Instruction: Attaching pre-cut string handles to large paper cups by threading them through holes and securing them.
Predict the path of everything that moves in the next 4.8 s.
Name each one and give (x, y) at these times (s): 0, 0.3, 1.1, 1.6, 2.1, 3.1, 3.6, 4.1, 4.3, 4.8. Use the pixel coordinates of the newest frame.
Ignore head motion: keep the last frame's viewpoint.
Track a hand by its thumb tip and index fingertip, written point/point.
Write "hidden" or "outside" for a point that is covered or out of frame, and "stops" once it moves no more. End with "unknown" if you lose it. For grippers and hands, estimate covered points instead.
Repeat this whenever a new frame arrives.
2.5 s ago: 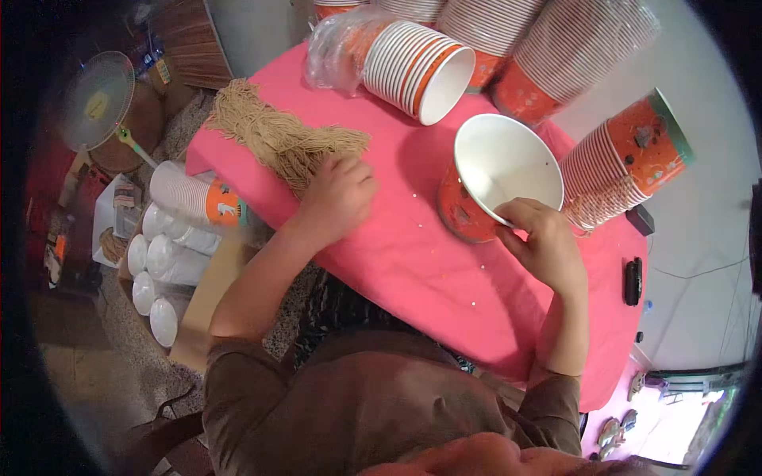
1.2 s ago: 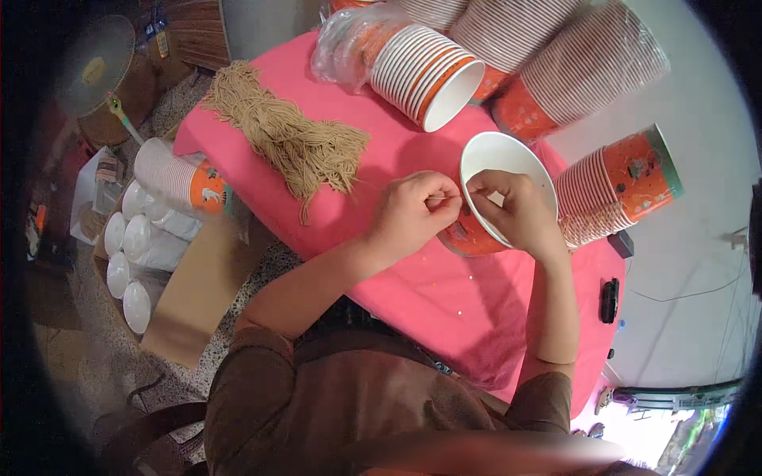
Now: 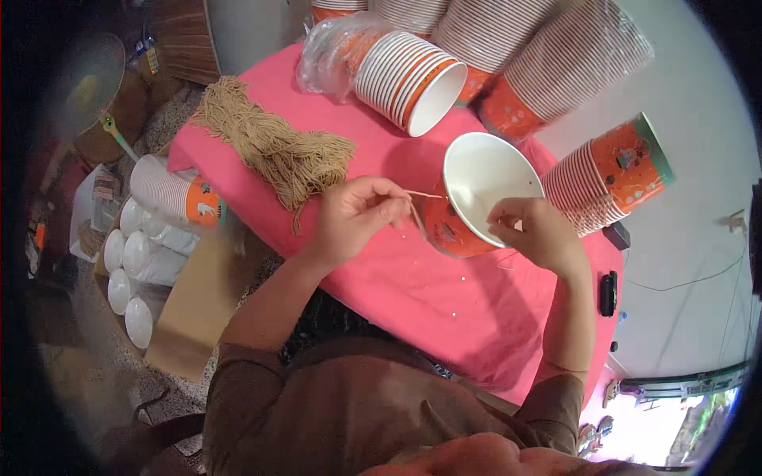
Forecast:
tan string handle: (423, 195) (430, 201) (481, 225) (457, 203) (451, 221) (430, 225) (440, 221) (452, 215) (455, 213) (464, 217)
left hand: (392, 206)/(406, 203) (358, 166)/(378, 163) (451, 205)/(456, 204) (444, 198)/(450, 203) (430, 196)/(437, 197) (425, 194)/(424, 192) (425, 191)/(430, 194) (431, 190)/(437, 193) (432, 192)/(438, 196) (435, 206)/(439, 212)
right hand: (497, 230)/(498, 223) (501, 228)/(503, 228) (467, 180)/(466, 175) (469, 207)/(472, 191) (471, 197)/(477, 190) (437, 200)/(455, 209) (447, 207)/(450, 189) (466, 192)/(467, 183) (471, 187)/(469, 179) (482, 178)/(481, 175)

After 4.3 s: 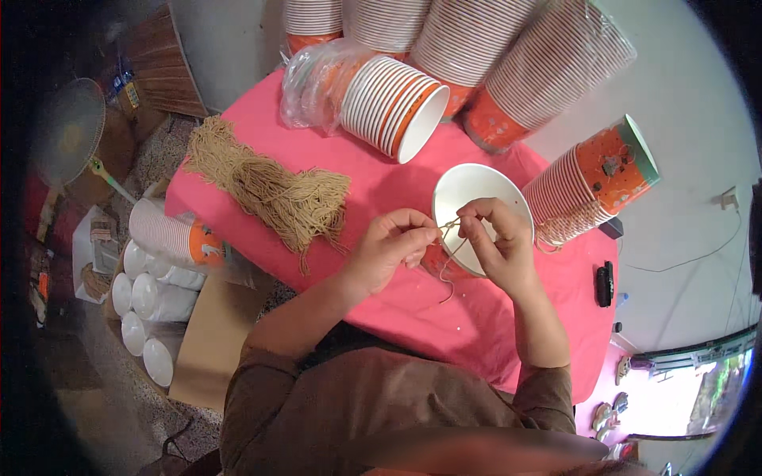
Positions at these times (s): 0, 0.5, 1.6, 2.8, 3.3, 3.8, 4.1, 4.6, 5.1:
large orange paper cup: (475, 220) (475, 220) (475, 220) (480, 219) (482, 219) (459, 215) (485, 220) (479, 208) (479, 208)
tan string handle: (452, 248) (461, 249) (431, 275) (425, 289) (411, 301) (413, 295) (498, 222) (509, 194) (511, 180)
left hand: (430, 230)/(436, 232) (433, 240)/(438, 245) (427, 285)/(434, 283) (436, 244)/(441, 253) (443, 244)/(438, 256) (391, 168)/(397, 170) (382, 155)/(391, 157) (434, 229)/(442, 215) (461, 256)/(460, 250)
right hand: (465, 222)/(463, 215) (475, 211)/(474, 208) (438, 296)/(441, 291) (424, 338)/(429, 333) (403, 337)/(406, 331) (416, 347)/(412, 339) (508, 252)/(500, 239) (531, 201)/(522, 186) (541, 196)/(532, 179)

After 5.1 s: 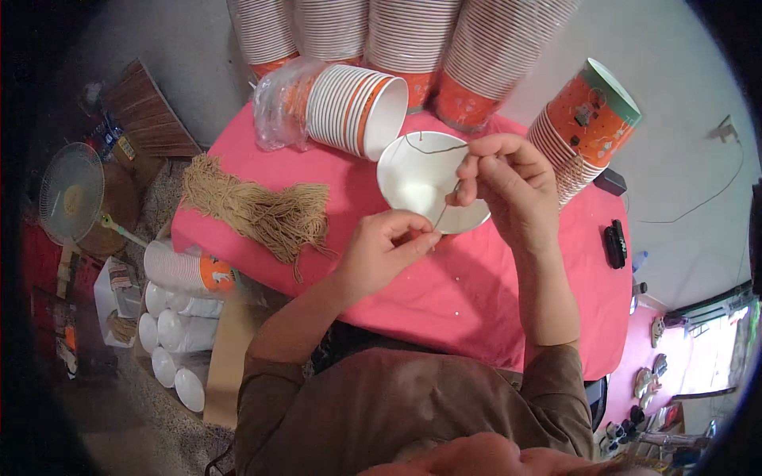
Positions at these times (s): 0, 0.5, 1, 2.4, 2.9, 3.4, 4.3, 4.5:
large orange paper cup: (433, 188) (433, 188) (440, 185) (464, 188) (464, 187) (464, 186) stops
tan string handle: (460, 152) (411, 192) (434, 191) (441, 185) (440, 183) (442, 181) (456, 179) (454, 199)
left hand: (433, 239)/(431, 234) (432, 244)/(427, 231) (432, 242)/(436, 225) (419, 259)/(430, 244) (420, 258)/(431, 242) (424, 252)/(431, 237) (430, 214)/(426, 204) (382, 179)/(388, 178)
right hand: (487, 160)/(472, 145) (451, 253)/(443, 207) (478, 220)/(473, 213) (454, 243)/(454, 241) (452, 241)/(458, 238) (451, 241)/(462, 238) (453, 211)/(455, 206) (488, 201)/(490, 196)

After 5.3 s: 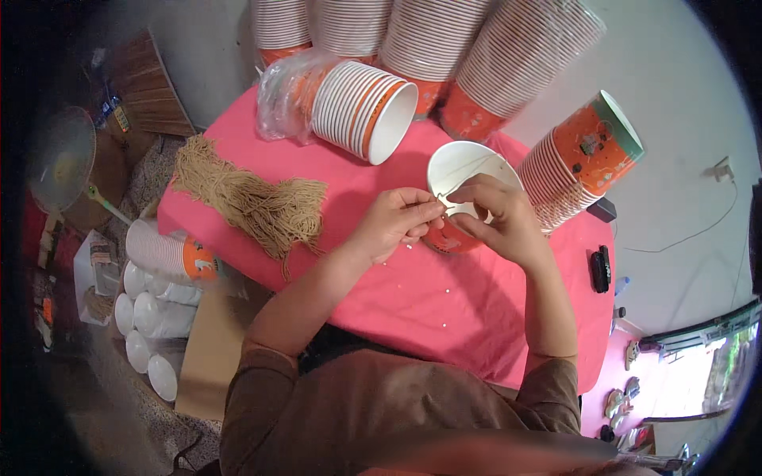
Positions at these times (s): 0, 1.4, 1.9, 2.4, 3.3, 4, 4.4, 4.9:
tan string handle: (455, 190) (442, 202) (441, 210) (445, 206) (448, 203) (445, 218) (443, 233) (430, 241)
left hand: (435, 203)/(441, 209) (429, 211)/(429, 207) (426, 208)/(427, 213) (429, 209)/(432, 212) (424, 206)/(426, 208) (404, 217)/(408, 217) (438, 237)/(441, 249) (425, 247)/(429, 247)
right hand: (461, 215)/(460, 201) (442, 208)/(444, 213) (447, 221)/(449, 214) (454, 207)/(453, 201) (467, 200)/(468, 199) (465, 199)/(458, 194) (461, 223)/(454, 219) (447, 261)/(446, 249)

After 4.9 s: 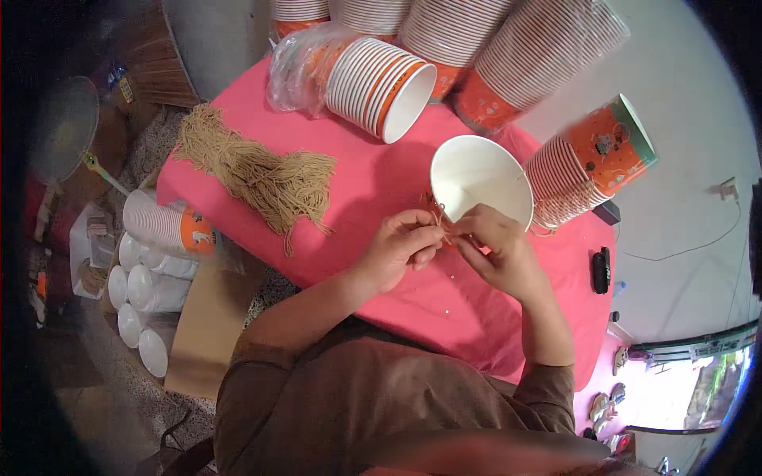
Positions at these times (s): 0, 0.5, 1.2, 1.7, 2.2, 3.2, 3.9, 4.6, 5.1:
large orange paper cup: (476, 193) (476, 193) (471, 218) (488, 223) (493, 217) (501, 220) (511, 219) (486, 216) (643, 135)
tan string handle: (443, 224) (441, 227) (453, 257) (454, 240) (472, 243) (479, 243) (507, 250) (501, 195) (581, 170)
left hand: (437, 230)/(440, 230) (431, 233)/(436, 233) (433, 205)/(424, 213) (451, 229)/(455, 231) (463, 252)/(467, 255) (464, 243)/(461, 251) (458, 218)/(480, 206) (431, 168)/(440, 159) (419, 189)/(423, 185)
right hand: (459, 245)/(460, 233) (457, 257)/(453, 238) (474, 288)/(475, 274) (468, 269)/(463, 243) (477, 277)/(476, 261) (468, 290)/(467, 274) (503, 283)/(507, 274) (518, 285)/(538, 256) (691, 168)/(702, 144)

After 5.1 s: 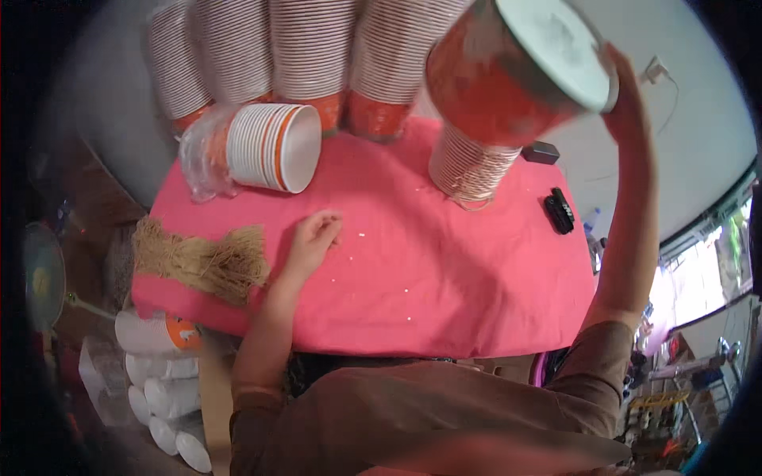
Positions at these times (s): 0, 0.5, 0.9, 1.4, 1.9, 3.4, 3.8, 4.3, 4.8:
large orange paper cup: (518, 69) (519, 51) (510, 82) (510, 89) (506, 95) stops
tan string handle: (471, 137) (530, 88) (516, 121) (514, 128) (509, 132) (501, 131) (501, 131) (501, 131) hidden
large orange paper cup: (293, 149) (293, 149) (293, 149) (293, 149) (293, 149) (304, 150) (375, 181) (374, 199) (376, 196)
right hand: (591, 72)/(593, 42) (581, 19)/(575, 46) (561, 53)/(559, 81) (559, 66)/(550, 91) (556, 68)/(546, 94) (292, 190)/(296, 186) (371, 221)/(374, 211) (367, 252)/(354, 227) (398, 239)/(393, 228)

